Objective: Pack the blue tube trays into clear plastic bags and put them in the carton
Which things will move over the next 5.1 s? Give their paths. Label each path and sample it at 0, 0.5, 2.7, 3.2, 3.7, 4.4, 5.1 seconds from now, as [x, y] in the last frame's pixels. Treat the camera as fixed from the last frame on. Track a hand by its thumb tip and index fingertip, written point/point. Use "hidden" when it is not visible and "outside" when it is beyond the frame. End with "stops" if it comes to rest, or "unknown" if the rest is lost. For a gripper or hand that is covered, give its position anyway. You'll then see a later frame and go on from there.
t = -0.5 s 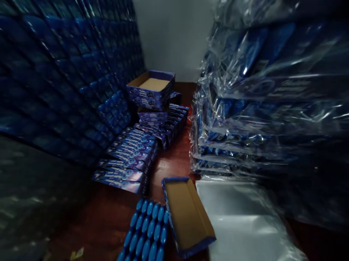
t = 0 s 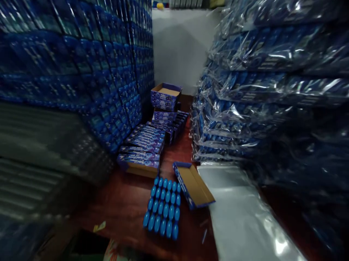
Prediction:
tray of blue tubes: [163, 207] [163, 207] [190, 200] [186, 189] [167, 203] [172, 211] [174, 237]
purple cardboard display box: [193, 185] [193, 185] [190, 213] hidden hidden [172, 226] [174, 252]
clear plastic bag: [245, 216] [245, 216] [245, 216] [245, 216] [245, 216] [234, 213] [227, 216]

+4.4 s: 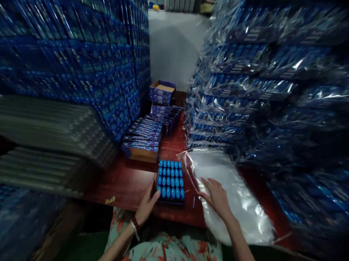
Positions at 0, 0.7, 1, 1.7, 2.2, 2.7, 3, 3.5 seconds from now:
tray of blue tubes: [170, 181] [173, 189] [173, 189] [173, 189] [173, 189] [173, 189] [173, 189] [161, 214]
purple cardboard display box: [170, 191] [172, 199] [172, 199] [172, 199] [172, 199] [172, 199] [172, 199] [161, 224]
clear plastic bag: [218, 187] [213, 189] [209, 186] [183, 158] [183, 157] [179, 139] [173, 149] [169, 170]
left hand: [160, 191]/[156, 179] [185, 180]/[184, 159] [185, 155]/[188, 154] [177, 153]/[181, 153] [169, 151]/[170, 151] [155, 139]/[156, 137] [158, 165]/[160, 167] [151, 179]/[152, 183]
right hand: [199, 187]/[200, 179] [186, 155]/[191, 161] [204, 153]/[194, 152] [185, 150]/[182, 150] [188, 156]/[186, 155] [204, 144]/[200, 137] [185, 162]/[184, 159] [180, 184]/[178, 184]

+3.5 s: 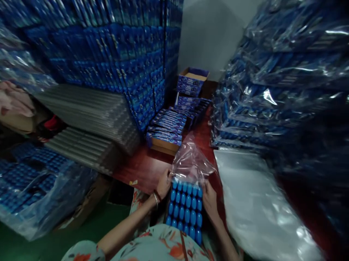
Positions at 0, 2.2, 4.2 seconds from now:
tray of blue tubes: [185, 209] [200, 180] [194, 147]
purple cardboard display box: [184, 217] [197, 190] [192, 164]
clear plastic bag: [190, 165] [194, 182] [195, 144]
right hand: [202, 182]/[198, 181] [215, 205]/[213, 207] [312, 180]/[285, 172]

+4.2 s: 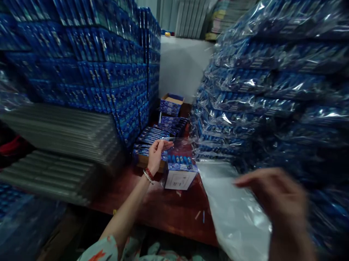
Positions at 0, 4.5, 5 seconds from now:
purple cardboard display box: [144, 159] [144, 159] [147, 171]
left hand: [165, 140]/[167, 143] outside [128, 180]/[132, 171]
right hand: [259, 176]/[244, 173] [156, 193]/[157, 190] [163, 173]/[154, 168]

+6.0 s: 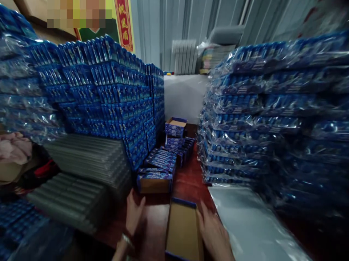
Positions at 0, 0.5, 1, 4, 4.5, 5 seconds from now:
nested stack of purple display boxes: [158, 169] [160, 168] [165, 169] [170, 172] stops
stack of blue tube trays: [117, 80] [117, 80] [117, 80] [123, 86] [124, 86] [121, 84]
left hand: [144, 198]/[137, 188] [146, 179]/[143, 173] [154, 181]/[152, 173] [124, 106]/[98, 96] [127, 99]/[95, 92] [128, 100]/[96, 93]
right hand: [198, 213]/[198, 202] [169, 182]/[176, 164] [174, 180]/[179, 165] [155, 92]/[151, 98] [150, 89]/[149, 95] unknown

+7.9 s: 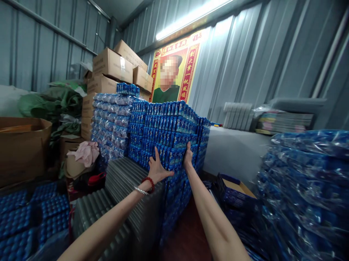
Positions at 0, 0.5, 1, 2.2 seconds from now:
stack of blue tube trays: [177, 133] [181, 131] [200, 150] [173, 239]
left hand: [173, 174]/[153, 148] [176, 173]/[158, 144] [198, 220]/[168, 172] outside

